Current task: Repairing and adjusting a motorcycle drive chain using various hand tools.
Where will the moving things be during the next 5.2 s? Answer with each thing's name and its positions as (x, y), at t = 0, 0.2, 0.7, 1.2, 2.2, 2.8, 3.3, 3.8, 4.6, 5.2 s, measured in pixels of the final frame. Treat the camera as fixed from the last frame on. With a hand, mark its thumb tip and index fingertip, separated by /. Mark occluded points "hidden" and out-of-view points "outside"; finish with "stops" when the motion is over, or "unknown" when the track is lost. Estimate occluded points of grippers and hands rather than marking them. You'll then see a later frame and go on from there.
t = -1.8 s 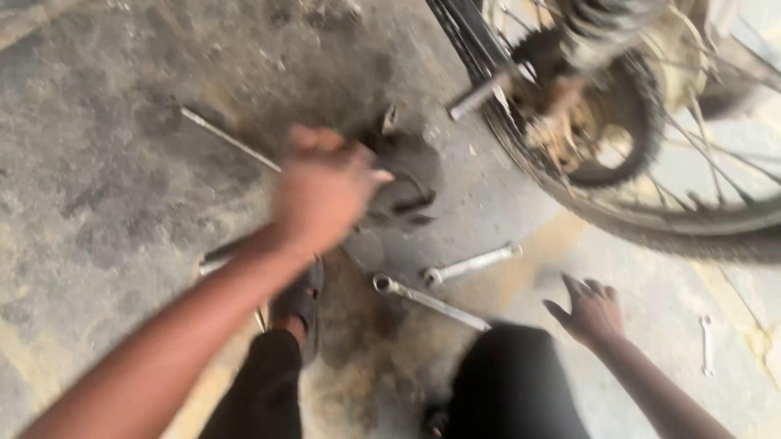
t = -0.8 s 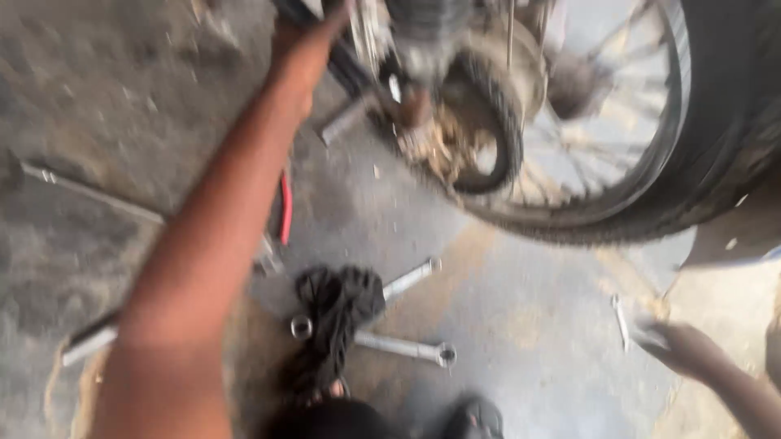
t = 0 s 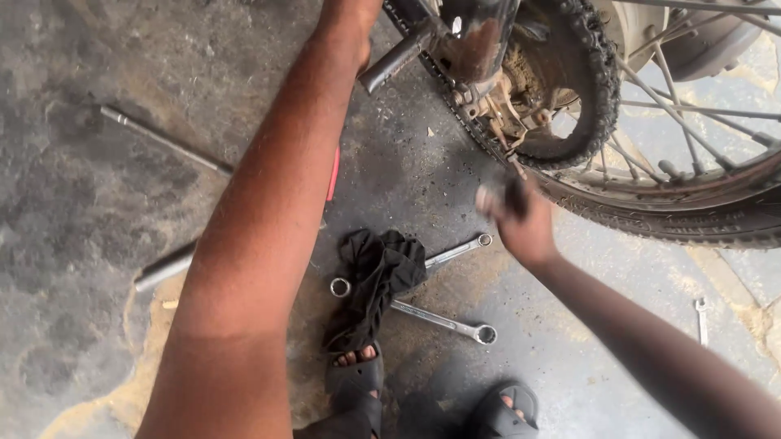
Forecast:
spoked motorcycle rear wheel: (635, 73) (635, 73) (615, 75) (609, 80) (654, 86) (660, 48) (642, 56) (665, 63) (671, 83) (714, 99)
motorcycle drive chain: (470, 128) (470, 128) (461, 116) (462, 151) (501, 146) (495, 138) (487, 139) (491, 134) (502, 134) (502, 134)
left hand: (376, 8)/(339, 29) (359, 54)/(327, 65) (338, 112)/(313, 113) (314, 103)/(294, 106) (406, 30)/(368, 32) (492, 95)/(445, 89) (419, 116)/(413, 92) (450, 66)/(435, 95) outside outside
right hand: (497, 203)/(502, 193) (587, 241)/(612, 225) (633, 211)/(691, 187) (699, 241)/(696, 220) (756, 231)/outside (734, 216)/outside (655, 229)/(713, 208) (599, 232)/(618, 209) (645, 269)/(695, 254) (680, 336)/(712, 326)

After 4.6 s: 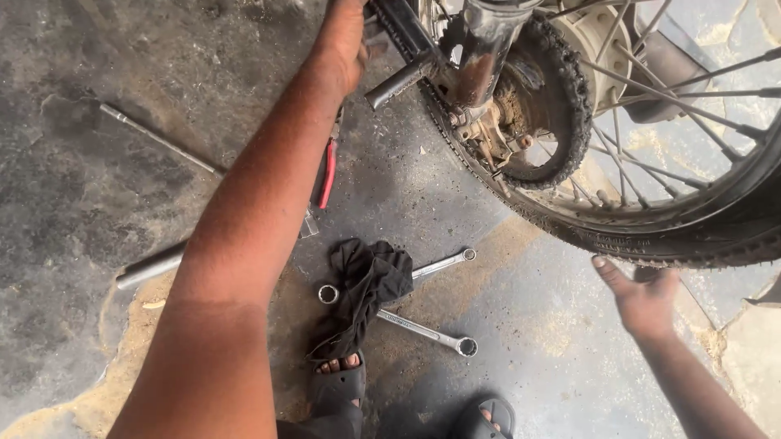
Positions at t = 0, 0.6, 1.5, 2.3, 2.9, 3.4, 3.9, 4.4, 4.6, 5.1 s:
small open-ended wrench: (675, 346) (675, 346) (516, 305) (481, 331) (481, 332) (496, 323) (498, 322) (503, 324) (508, 323) (542, 302)
spoked motorcycle rear wheel: (604, 79) (633, 81) stops
left hand: outside outside (499, 184)/(511, 186) (528, 177)/(540, 182) (519, 191)/(522, 192) (521, 210)/(539, 202) (504, 195)/(518, 195) (508, 188)/(520, 190) (516, 188)/(524, 187) (538, 184)/(532, 193)
right hand: (600, 261)/(649, 251) (650, 345)/(683, 338) (527, 306)/(522, 303) (499, 326)/(495, 323) (498, 331)/(492, 323) (501, 323)/(499, 317) (506, 323)/(507, 319) (511, 323)/(512, 319) (521, 320)/(522, 316) (555, 299)/(550, 293)

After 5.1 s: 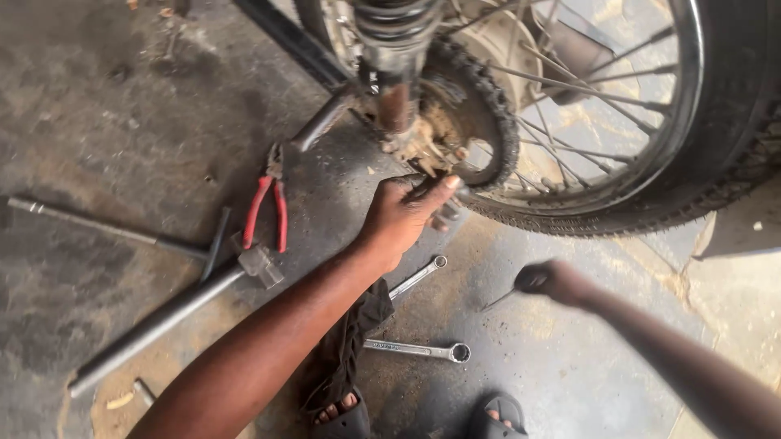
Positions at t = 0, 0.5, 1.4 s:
small open-ended wrench: (505, 296) (522, 289) (562, 273)
left hand: (453, 186)/(453, 195) (448, 197)/(450, 195) outside
right hand: (517, 290)/(513, 285) (612, 206)/(613, 193) (716, 237)/(672, 184)

